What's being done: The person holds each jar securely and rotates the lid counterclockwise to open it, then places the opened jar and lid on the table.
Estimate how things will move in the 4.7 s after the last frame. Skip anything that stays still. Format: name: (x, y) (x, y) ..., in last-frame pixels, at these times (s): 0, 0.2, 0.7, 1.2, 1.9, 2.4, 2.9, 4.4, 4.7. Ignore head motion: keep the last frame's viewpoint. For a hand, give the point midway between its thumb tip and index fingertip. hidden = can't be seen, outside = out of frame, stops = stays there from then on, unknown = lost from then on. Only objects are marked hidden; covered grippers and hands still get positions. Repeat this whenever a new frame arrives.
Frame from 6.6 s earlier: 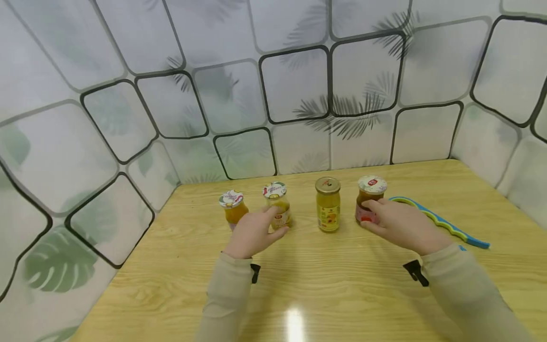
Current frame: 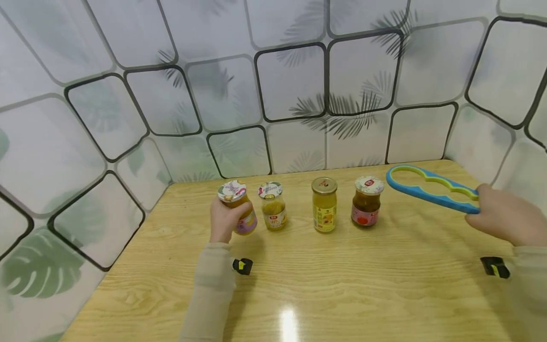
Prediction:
orange jam jar with purple label: (241, 213) (244, 213) (258, 217) (283, 220) (298, 222) (306, 229) stops
white patterned jar lid: (232, 191) (233, 190) (248, 192) (274, 195) (293, 197) (303, 199) stops
blue and green jar opener: (436, 188) (431, 186) (404, 189) (371, 190) (345, 196) (339, 201) (337, 204) stops
left hand: (244, 197) (247, 196) (262, 198) (287, 201) (306, 204) (312, 202) stops
right hand: (474, 212) (470, 209) (442, 207) (411, 207) (379, 208) (371, 213) (368, 216) stops

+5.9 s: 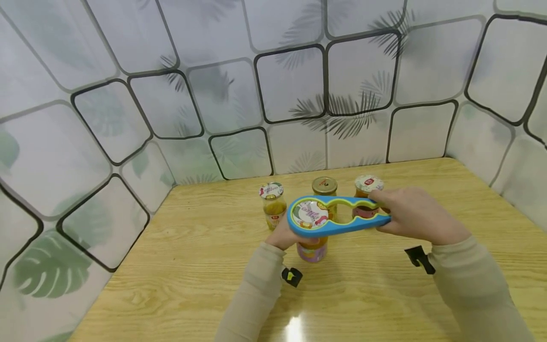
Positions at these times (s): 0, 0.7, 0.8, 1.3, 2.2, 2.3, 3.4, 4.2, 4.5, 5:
orange jam jar with purple label: (312, 242) (311, 242) (311, 242) (310, 239) (308, 230) (304, 227) (248, 213) (239, 215) stops
white patterned jar lid: (309, 214) (309, 210) (309, 210) (310, 206) (316, 193) (316, 193) (314, 197) (312, 200) stops
blue and green jar opener: (341, 215) (341, 214) (341, 214) (340, 212) (345, 202) (346, 202) (342, 205) (340, 207) stops
left hand: (321, 220) (322, 222) (322, 223) (321, 221) (319, 214) (315, 212) (253, 198) (242, 203) stops
right hand: (368, 212) (375, 219) (375, 220) (376, 223) (377, 216) (376, 216) (376, 219) (372, 219) stops

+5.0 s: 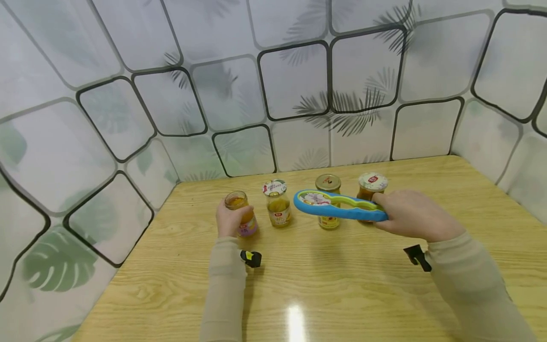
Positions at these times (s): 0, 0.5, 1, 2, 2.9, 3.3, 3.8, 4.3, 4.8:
white patterned jar lid: (315, 199) (315, 201) (315, 201) (318, 197) hidden hidden (247, 226) (232, 240) (231, 243)
blue and green jar opener: (343, 206) (342, 208) (341, 209) (343, 207) (315, 218) (303, 222) (275, 234) (262, 247) (260, 249)
left hand: (244, 201) (242, 202) (241, 202) (241, 202) (238, 200) (223, 192) (236, 188) (245, 191) (247, 192)
right hand: (375, 219) (373, 220) (373, 221) (374, 220) (338, 230) (324, 241) (296, 248) (279, 258) (276, 260)

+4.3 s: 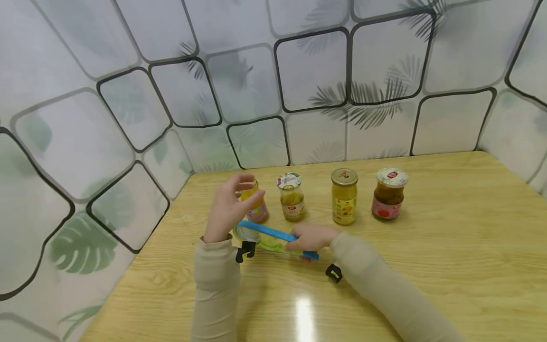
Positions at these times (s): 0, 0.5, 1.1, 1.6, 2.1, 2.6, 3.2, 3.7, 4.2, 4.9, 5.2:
white patterned jar lid: (248, 233) (246, 235) (255, 232) (273, 232) stops
blue and green jar opener: (275, 239) (273, 242) (274, 242) (274, 243) (288, 224) (325, 200) (346, 190) (348, 195) (347, 190) stops
yellow jam jar with white lid: (291, 198) (291, 198) (291, 198) (291, 198) (291, 198) (291, 198) (291, 198) (294, 200) (298, 204) (303, 206) (305, 205)
left hand: (260, 184) (262, 185) (264, 187) (264, 187) (256, 184) (262, 184) (288, 187) (295, 191) (304, 196) (310, 200) (313, 196)
right hand: (292, 251) (289, 254) (289, 253) (288, 253) (307, 238) (348, 222) (368, 212) (374, 209) (377, 205) (379, 202) (378, 201)

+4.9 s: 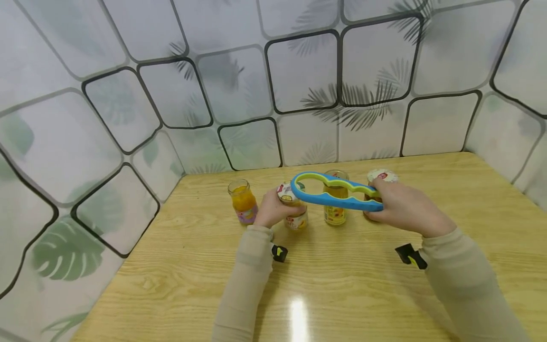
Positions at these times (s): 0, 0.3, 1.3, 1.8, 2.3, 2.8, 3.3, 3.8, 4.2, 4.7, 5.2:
yellow jam jar with white lid: (294, 208) (296, 207) (309, 214) stops
left hand: (302, 202) (304, 197) (315, 193) (317, 193) (315, 193) (315, 192) (312, 190) (314, 191) stops

